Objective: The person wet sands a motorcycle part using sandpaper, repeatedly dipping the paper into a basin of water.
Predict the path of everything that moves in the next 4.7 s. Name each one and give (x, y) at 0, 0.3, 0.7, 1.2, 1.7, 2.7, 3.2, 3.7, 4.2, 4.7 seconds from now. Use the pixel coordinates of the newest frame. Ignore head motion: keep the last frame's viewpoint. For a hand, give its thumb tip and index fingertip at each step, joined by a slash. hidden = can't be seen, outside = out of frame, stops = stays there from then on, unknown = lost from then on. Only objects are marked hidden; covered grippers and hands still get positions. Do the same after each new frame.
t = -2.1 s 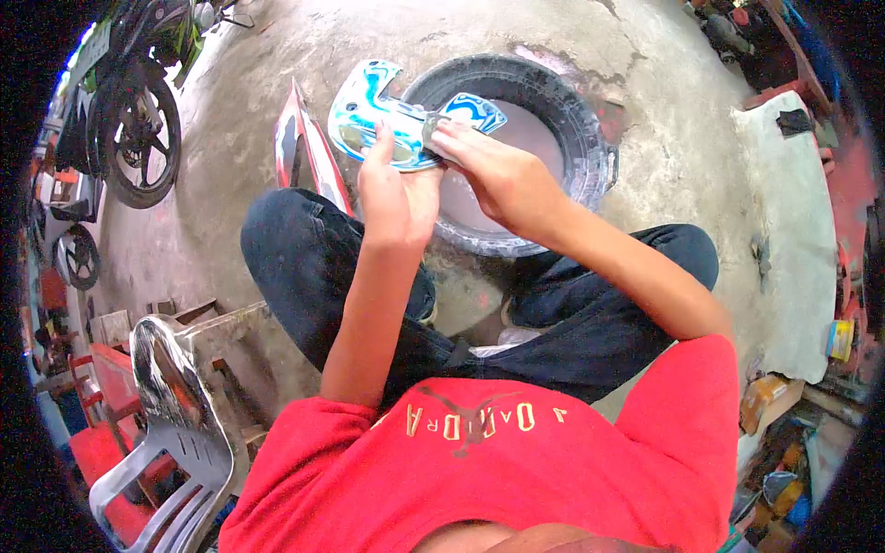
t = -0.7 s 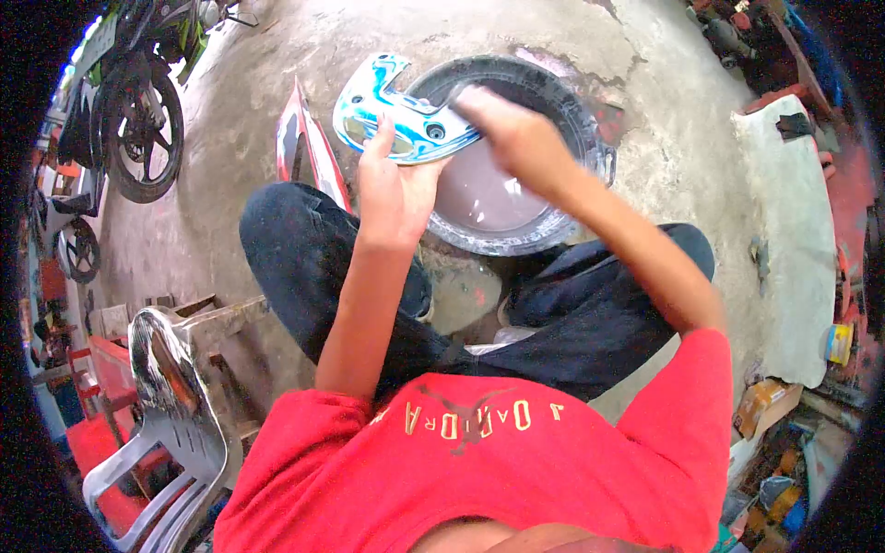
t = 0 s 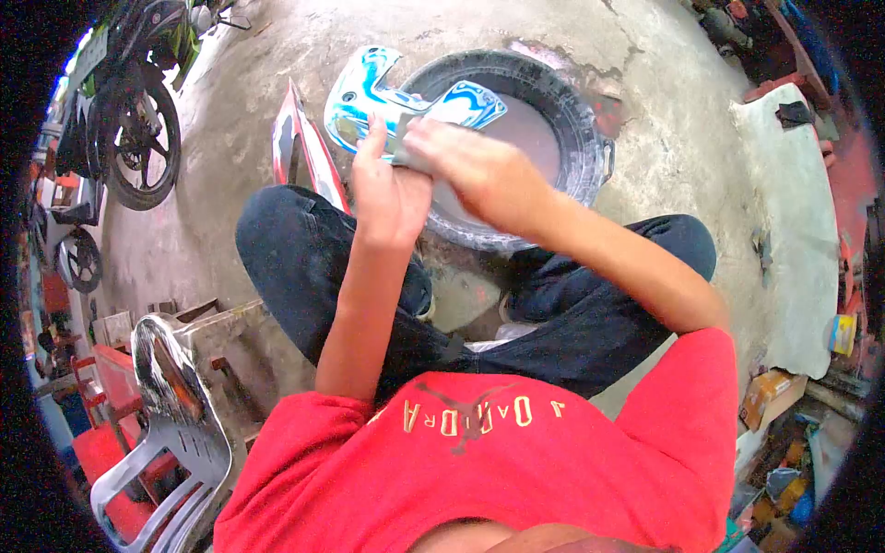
blue and white U-shaped motorcycle cover: (387, 111) (388, 111) (384, 109) (386, 114) (381, 113) (385, 113) (386, 115) (406, 114) (396, 114) (385, 113)
dark gray piece of sandpaper: (411, 144) (430, 118) (413, 140) (479, 85) (412, 142) (423, 132) (446, 108) (441, 98) stops
left hand: (370, 114)/(394, 94) (369, 109)/(397, 87) (364, 112)/(387, 89) (364, 114)/(387, 91) (362, 114)/(388, 93) (365, 115)/(389, 92) (363, 111)/(390, 88) (393, 117)/(408, 94) (373, 112)/(399, 88) (362, 113)/(385, 89)
right hand: (450, 165)/(415, 141) (462, 141)/(431, 115) (453, 163)/(417, 138) (490, 106)/(467, 80) (453, 164)/(414, 141) (458, 155)/(425, 130) (472, 133)/(446, 105) (467, 128)/(445, 95) (474, 127)/(450, 94) (475, 125)/(449, 97)

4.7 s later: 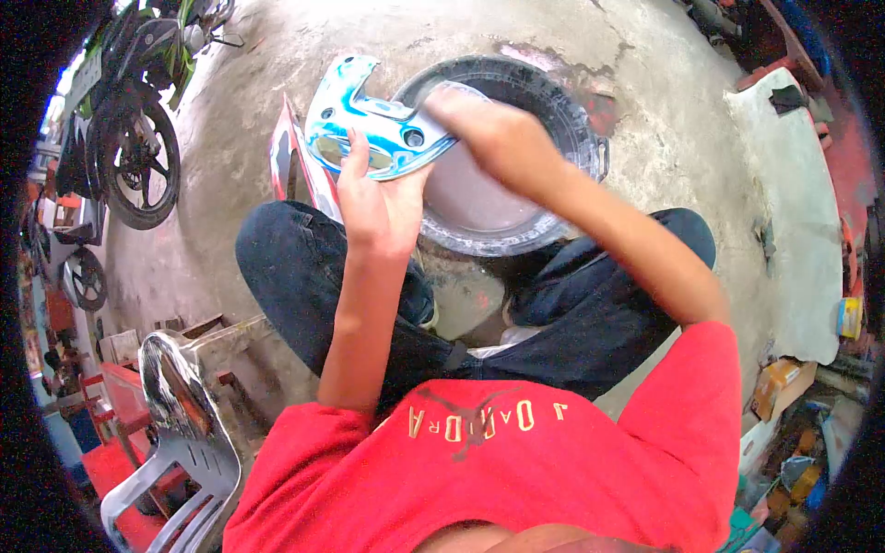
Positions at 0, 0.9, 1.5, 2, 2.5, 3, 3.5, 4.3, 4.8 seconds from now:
blue and white U-shaped motorcycle cover: (373, 126) (389, 125) (391, 124) (373, 124) (383, 122) (409, 132) (452, 156) (444, 154) (454, 145)
dark gray piece of sandpaper: (433, 106) (420, 119) (417, 126) (444, 103) (439, 105) (474, 81) (457, 92) (424, 121) (469, 75)
left hand: (351, 127)/(373, 102) (379, 127)/(391, 98) (376, 125)/(394, 100) (351, 126)/(376, 100) (355, 120)/(386, 102) (387, 121)/(405, 107) (439, 141)/(450, 123) (443, 153)/(451, 125) (451, 149)/(448, 113)
right hand: (463, 132)/(436, 106) (450, 137)/(428, 109) (448, 144)/(426, 115) (465, 136)/(439, 104) (464, 138)/(438, 106) (483, 105)/(466, 70) (490, 116)/(458, 85) (470, 154)/(426, 117) (492, 101)/(468, 67)

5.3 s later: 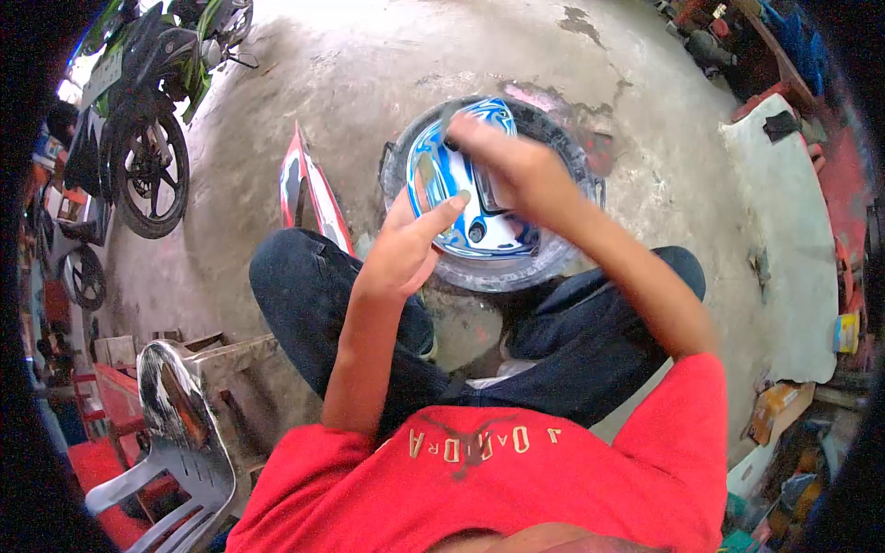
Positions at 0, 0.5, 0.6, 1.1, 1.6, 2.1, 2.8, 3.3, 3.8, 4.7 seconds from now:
blue and white U-shaped motorcycle cover: (458, 185) (462, 182) (458, 180) (472, 189) (454, 180) (459, 185) (448, 173) (408, 167) (385, 166) (386, 166)
dark gray piece of sandpaper: (455, 134) (454, 136) (440, 147) (483, 110) (454, 130) (464, 130) (443, 147) (439, 170) (461, 136) (431, 187)
left hand: (461, 200)/(453, 159) (464, 198)/(456, 160) (457, 191)/(453, 155) (474, 204)/(466, 166) (461, 198)/(449, 150) (462, 200)/(453, 151) (447, 189)/(438, 145) (400, 172)/(395, 142) (375, 174)/(371, 148) (368, 168)/(365, 142)
right hand: (487, 164)/(457, 130) (475, 159)/(455, 129) (473, 169)/(448, 139) (500, 140)/(482, 102) (487, 151)/(464, 120) (486, 156)/(460, 127) (473, 185)/(440, 144) (473, 199)/(442, 171) (483, 163)/(462, 133) (464, 213)/(430, 191)

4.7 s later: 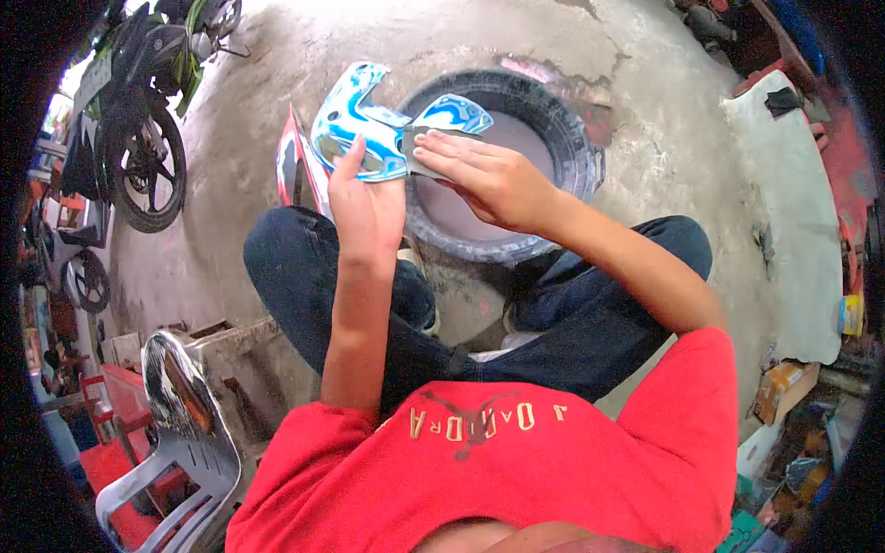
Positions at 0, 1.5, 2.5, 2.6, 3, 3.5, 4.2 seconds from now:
blue and white U-shaped motorcycle cover: (376, 134) (419, 145) (418, 156) (420, 164) (426, 154) (435, 131) (428, 129)
dark gray piece of sandpaper: (422, 151) (492, 97) (494, 193) (492, 190) (484, 120) (465, 110) (488, 84)
left hand: (358, 136)/(354, 111) (382, 124)/(414, 110) (408, 149)/(390, 146) (412, 152)/(389, 151) (425, 143)/(399, 133) (419, 126)/(433, 111) (383, 118)/(414, 101)
right hand: (458, 176)/(421, 154) (495, 102)/(495, 98) (486, 197)/(489, 194) (484, 182)/(486, 179) (481, 123)/(489, 112) (495, 131)/(467, 109) (508, 117)/(484, 89)

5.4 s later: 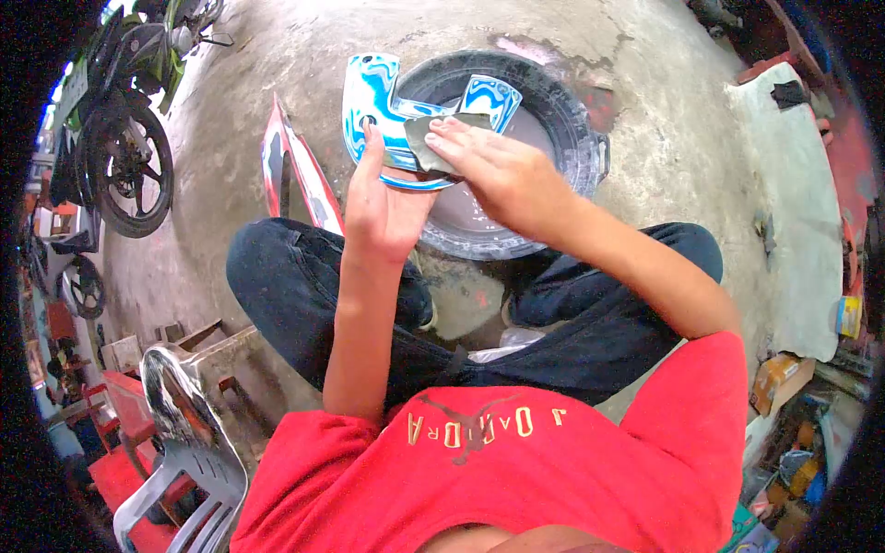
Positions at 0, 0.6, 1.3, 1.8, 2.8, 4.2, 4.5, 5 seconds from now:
blue and white U-shaped motorcycle cover: (413, 130) (412, 132) (400, 126) (400, 123) (405, 131) (407, 139) (408, 142) (440, 144)
dark gray piece of sandpaper: (434, 144) (465, 106) (474, 72) (421, 144) (431, 140) (477, 83) (469, 93) (449, 122)
left hand: (367, 123)/(403, 100) (359, 122)/(399, 97) (346, 120)/(384, 91) (347, 131)/(391, 102) (360, 127)/(403, 104) (355, 126)/(404, 104) (357, 128)/(400, 107) (419, 141)/(432, 122)
right hand: (471, 167)/(435, 139) (489, 135)/(462, 101) (500, 99)/(473, 68) (469, 167)/(426, 141) (476, 160)/(438, 134) (500, 117)/(481, 91) (494, 123)/(473, 91) (458, 141)/(451, 109)

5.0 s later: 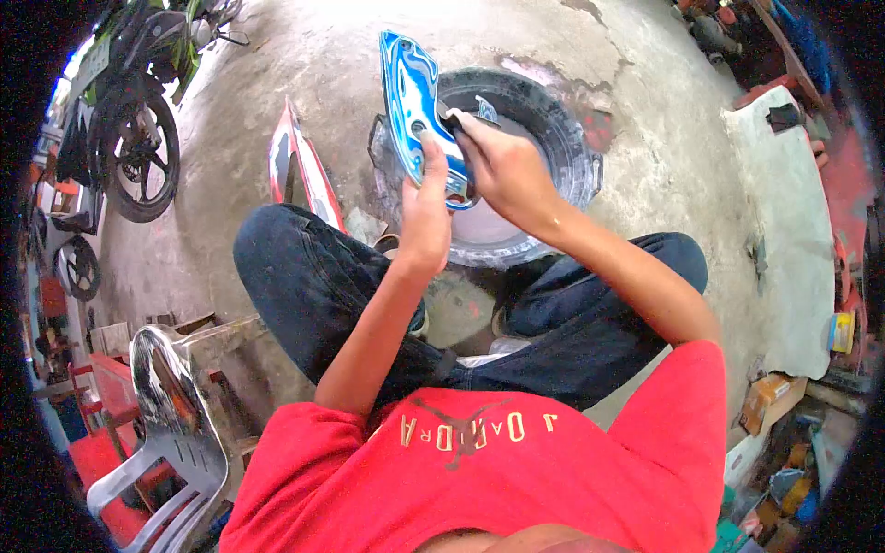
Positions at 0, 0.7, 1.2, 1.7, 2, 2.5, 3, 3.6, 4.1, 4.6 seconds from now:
blue and white U-shaped motorcycle cover: (444, 145) (440, 149) (447, 150) (447, 148) (433, 144) (412, 136) (393, 132) (401, 137) (405, 140) (416, 143)
dark gray piece of sandpaper: (454, 126) (444, 133) (451, 123) (453, 112) (437, 130) (487, 81) (420, 154) (479, 92) (414, 181) (463, 121)
left hand: (425, 139)/(437, 126) (429, 136)/(430, 117) (435, 140)/(443, 130) (429, 136)/(441, 124) (403, 127)/(431, 114) (353, 125)/(398, 104) (343, 128)/(386, 107) (345, 124)/(391, 103) (350, 127)/(396, 113) (364, 130)/(409, 115)
right hand: (460, 143)/(455, 115) (457, 151)/(447, 121) (462, 141)/(448, 113) (463, 137)/(451, 107) (464, 162)/(441, 129) (514, 112)/(489, 72) (468, 175)/(426, 149) (505, 122)/(481, 90) (457, 200)/(420, 181) (484, 138)/(463, 110)

